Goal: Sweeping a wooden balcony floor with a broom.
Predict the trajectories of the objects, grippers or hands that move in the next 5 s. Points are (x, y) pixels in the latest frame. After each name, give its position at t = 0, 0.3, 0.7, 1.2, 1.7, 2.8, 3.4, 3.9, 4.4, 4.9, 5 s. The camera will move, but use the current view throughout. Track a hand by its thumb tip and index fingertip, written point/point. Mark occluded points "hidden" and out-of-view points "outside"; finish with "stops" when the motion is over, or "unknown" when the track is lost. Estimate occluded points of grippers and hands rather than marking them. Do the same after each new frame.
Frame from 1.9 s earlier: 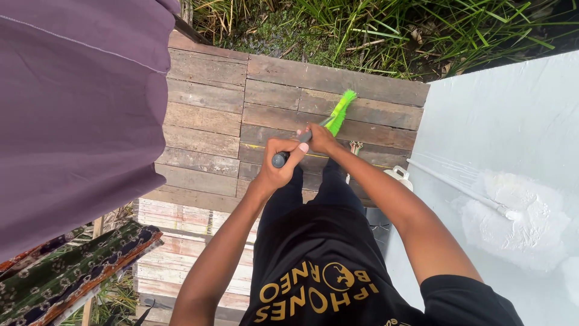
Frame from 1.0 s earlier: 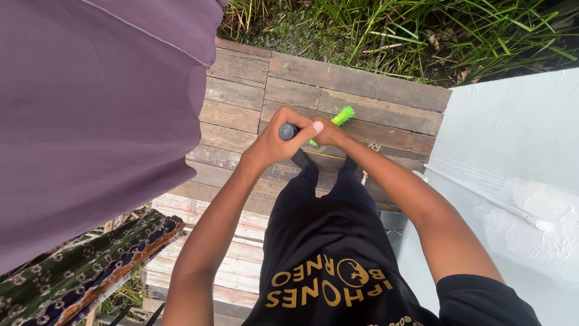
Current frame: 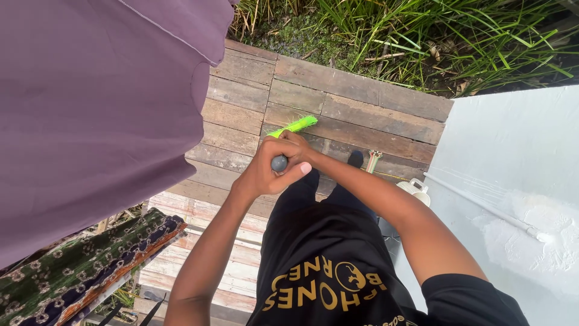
green-bristled broom with grey handle: (289, 138) (285, 115) (288, 94) (313, 123) (278, 95) (338, 120) (455, 154) (450, 134) (482, 151) (410, 147) (406, 151)
left hand: (305, 168)/(281, 170) (327, 180)/(307, 180) (310, 130)/(287, 138) (326, 144)/(316, 148) (322, 166)/(300, 168) (387, 174)/(360, 172) (479, 193)/(462, 192) (547, 176)/(510, 183) (505, 184)/(493, 187) (495, 177)/(473, 177) (494, 183)/(468, 184)
right hand: (276, 151)/(276, 141) (280, 129)/(286, 127) (275, 100)/(286, 96) (298, 142)/(302, 132) (269, 113)/(275, 107) (321, 129)/(323, 117) (421, 157)/(425, 153) (411, 140)/(419, 135) (445, 159)/(450, 151) (390, 149)/(388, 139) (398, 155)/(389, 146)

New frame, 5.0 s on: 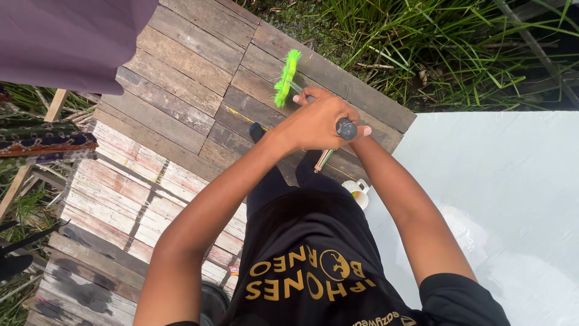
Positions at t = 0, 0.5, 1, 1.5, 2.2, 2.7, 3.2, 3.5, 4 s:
green-bristled broom with grey handle: (305, 95) (316, 118) (206, 97) (223, 112) (105, 82) (181, 107) (136, 75) (241, 114) (247, 132)
left hand: (363, 133)/(345, 133) (296, 111)/(290, 121) (255, 139)/(238, 143) (178, 101)/(168, 113) (108, 122)/(95, 130) (132, 119)/(149, 122) (168, 112)/(149, 116) (214, 120)/(216, 126) (275, 173)/(273, 167)
right hand: (307, 107)/(303, 99) (310, 121)/(309, 116) (218, 109)/(216, 99) (229, 117)/(234, 112) (128, 88)/(142, 85) (202, 119)/(206, 117) (152, 80)/(158, 74) (247, 125)/(254, 121) (242, 127)/(249, 124)

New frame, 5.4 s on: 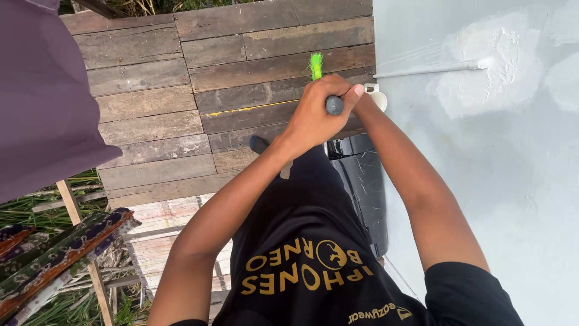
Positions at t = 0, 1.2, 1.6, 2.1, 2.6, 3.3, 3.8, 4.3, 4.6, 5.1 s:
green-bristled broom with grey handle: (323, 87) (371, 70) (344, 67) (342, 77) (259, 102) (204, 123) (173, 142) (214, 139) (210, 147) (172, 139)
left hand: (361, 90)/(354, 95) (426, 90)/(411, 94) (395, 78)/(371, 90) (358, 87)/(350, 91) (311, 107)/(302, 99) (207, 133)/(201, 125) (220, 123)/(207, 113) (251, 124)/(246, 114) (238, 135)/(233, 126) (199, 132)/(192, 123)
right hand: (317, 91)/(318, 87) (343, 80)/(342, 76) (325, 91)/(315, 86) (329, 97)/(326, 89) (265, 98)/(263, 84) (211, 115)/(208, 116) (196, 139)/(201, 132) (168, 186)/(191, 173) (176, 180)/(195, 169) (147, 156)/(181, 152)

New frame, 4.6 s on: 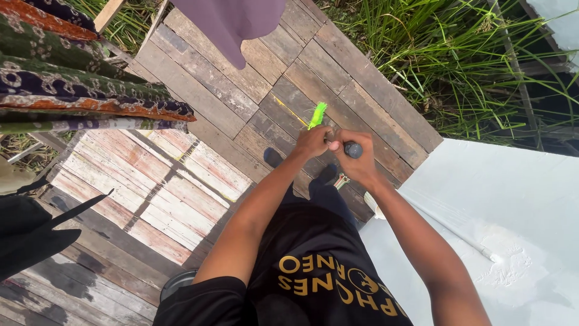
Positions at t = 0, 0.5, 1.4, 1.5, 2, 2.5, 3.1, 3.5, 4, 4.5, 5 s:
green-bristled broom with grey handle: (327, 135) (316, 105) (394, 155) (390, 165) (390, 182) (373, 185) (352, 184) stops
left hand: (330, 142)/(332, 133) (308, 112)/(311, 102) (386, 173)/(385, 170) (380, 180)/(376, 178) (373, 180)/(375, 170) (353, 176)/(358, 168) (349, 185)/(346, 175) stops
right hand: (327, 142)/(339, 147) (353, 113)/(356, 130) (401, 146)/(407, 164) (387, 160)/(395, 173) (423, 202)/(422, 205) (413, 223)/(410, 229) (364, 208)/(367, 211) (361, 206)/(368, 215) (365, 209)/(367, 215) (362, 210)/(362, 214) (364, 214)/(362, 215)

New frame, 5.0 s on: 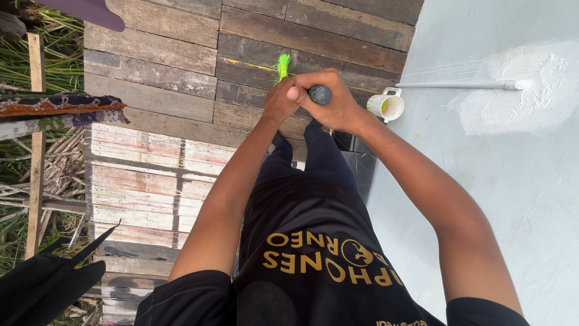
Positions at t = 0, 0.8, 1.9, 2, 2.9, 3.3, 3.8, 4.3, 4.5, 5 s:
green-bristled broom with grey handle: (293, 84) (305, 86) (315, 59) (308, 59) (226, 117) (256, 113) (250, 121) (264, 123) (298, 140) (317, 141)
left hand: (306, 91)/(300, 81) (317, 96)/(307, 86) (302, 75)/(300, 63) (295, 76)/(292, 62) (244, 121)/(236, 111) (279, 108)/(273, 102) (259, 122)/(254, 111) (265, 114)/(257, 109) (298, 132)/(292, 129) (316, 138)/(311, 126)
right hand: (287, 93)/(297, 100) (313, 93)/(327, 102) (350, 70)/(360, 71) (349, 54)/(360, 60) (213, 145)/(231, 142) (221, 138)/(257, 144) (231, 157)/(244, 151) (283, 133)/(302, 145) (279, 170)/(300, 168) (307, 165)/(319, 163)

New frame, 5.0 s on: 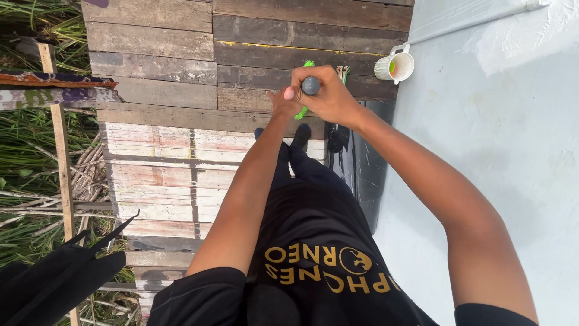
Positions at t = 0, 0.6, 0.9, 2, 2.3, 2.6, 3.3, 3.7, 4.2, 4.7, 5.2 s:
green-bristled broom with grey handle: (306, 90) (274, 108) (277, 118) (191, 127) (171, 128) (237, 131) (134, 117) (210, 127) (157, 121) (110, 106) (140, 107)
left hand: (312, 96)/(305, 86) (230, 99)/(233, 94) (286, 123)/(297, 96) (195, 157)/(185, 168) (163, 174)/(166, 171) (202, 175)/(197, 171) (175, 150)/(166, 154) (143, 155)/(145, 155) (153, 155)/(143, 164) (105, 142)/(96, 153) (130, 131)/(126, 140)
right hand: (282, 94)/(299, 96) (270, 92)/(291, 101) (268, 122)/(266, 107) (195, 126)/(205, 129) (194, 138)/(195, 130) (245, 139)/(247, 135) (171, 128)/(166, 114) (232, 128)/(234, 122) (164, 120)/(176, 122) (149, 119)/(149, 113) (161, 115)/(164, 114)

